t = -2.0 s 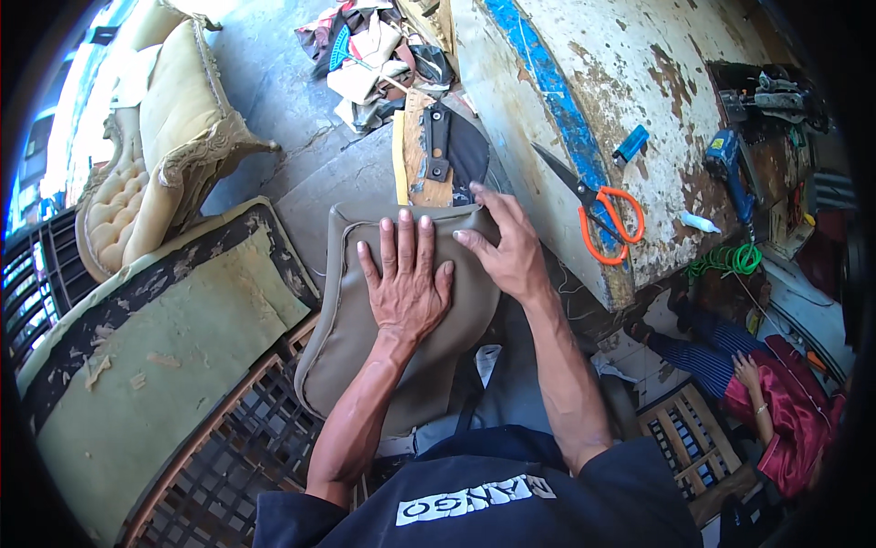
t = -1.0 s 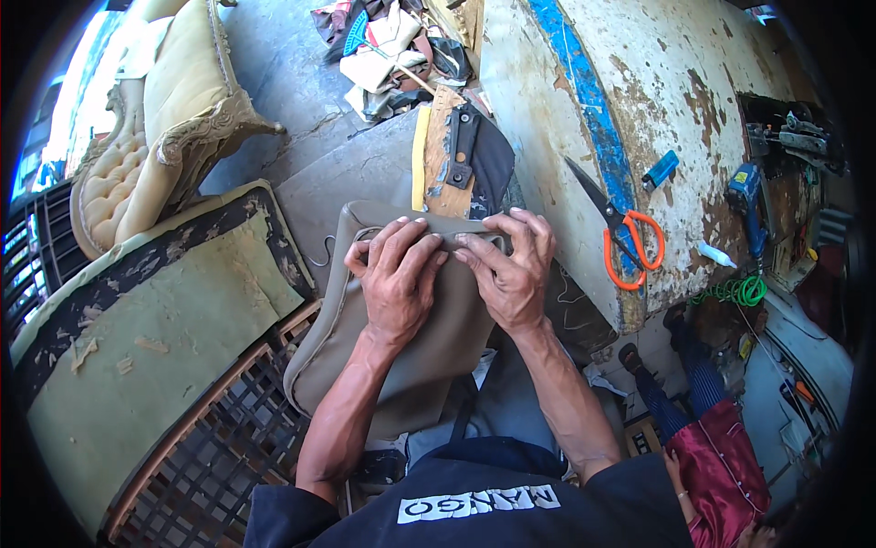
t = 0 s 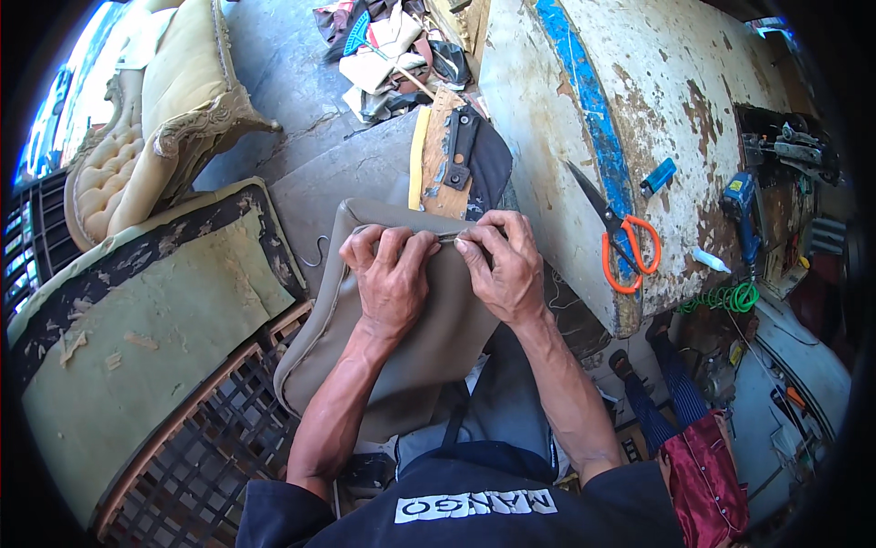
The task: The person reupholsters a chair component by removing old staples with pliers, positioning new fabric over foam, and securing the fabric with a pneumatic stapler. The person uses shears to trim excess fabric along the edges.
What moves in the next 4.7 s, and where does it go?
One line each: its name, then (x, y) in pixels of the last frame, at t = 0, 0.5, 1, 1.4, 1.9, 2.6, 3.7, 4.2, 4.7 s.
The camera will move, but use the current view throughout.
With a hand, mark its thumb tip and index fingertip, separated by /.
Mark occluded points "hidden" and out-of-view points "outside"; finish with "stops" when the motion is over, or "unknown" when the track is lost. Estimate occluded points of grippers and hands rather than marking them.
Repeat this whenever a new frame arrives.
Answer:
gray-brown vinyl seat cover: (387, 315) (384, 315) (382, 316) (383, 321) (380, 319) (386, 323) (365, 322) stops
left hand: (430, 247)/(426, 239) (420, 265)/(426, 241) (411, 263)/(414, 240) (403, 248)/(401, 235) (405, 244)/(397, 227) (406, 249)/(402, 222) (438, 272)/(406, 235) (446, 270)/(419, 236) (444, 273)/(424, 240)
right hand: (463, 244)/(470, 235) (465, 238)/(471, 224) (451, 241)/(451, 229) (443, 249)/(446, 236) (442, 245)/(448, 234) (445, 237)/(446, 227) (459, 236)/(454, 222) (458, 235)/(457, 221) (446, 235)/(453, 230)

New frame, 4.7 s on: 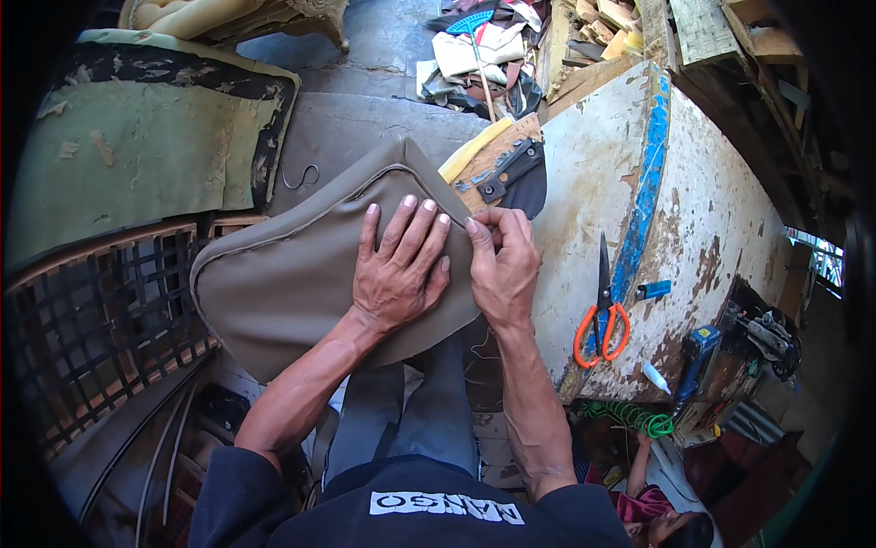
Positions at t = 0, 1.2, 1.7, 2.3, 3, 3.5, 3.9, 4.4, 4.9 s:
gray-brown vinyl seat cover: (342, 263) (350, 262) (369, 271) (367, 266) (371, 250) (343, 258) (327, 251) (336, 271) (338, 264)
orange-handled shears: (604, 304) (604, 304) (604, 304) (602, 307) (602, 302) (536, 275) (551, 263) (685, 292) (671, 287)
left hand: (438, 260)/(444, 219) (416, 260)/(443, 226) (420, 261)/(453, 234) (437, 237)/(447, 226) (450, 232)/(465, 211) (440, 296)/(447, 246) (433, 295)/(442, 247) (296, 352)/(321, 339) (324, 357)/(330, 346)
right hand: (466, 227)/(474, 227) (487, 268)/(507, 257) (489, 282)/(497, 290) (597, 334)/(615, 325) (591, 338)/(607, 314) (541, 302)/(564, 273) (558, 292)/(574, 260) (677, 299)/(691, 300) (401, 302)/(407, 288)

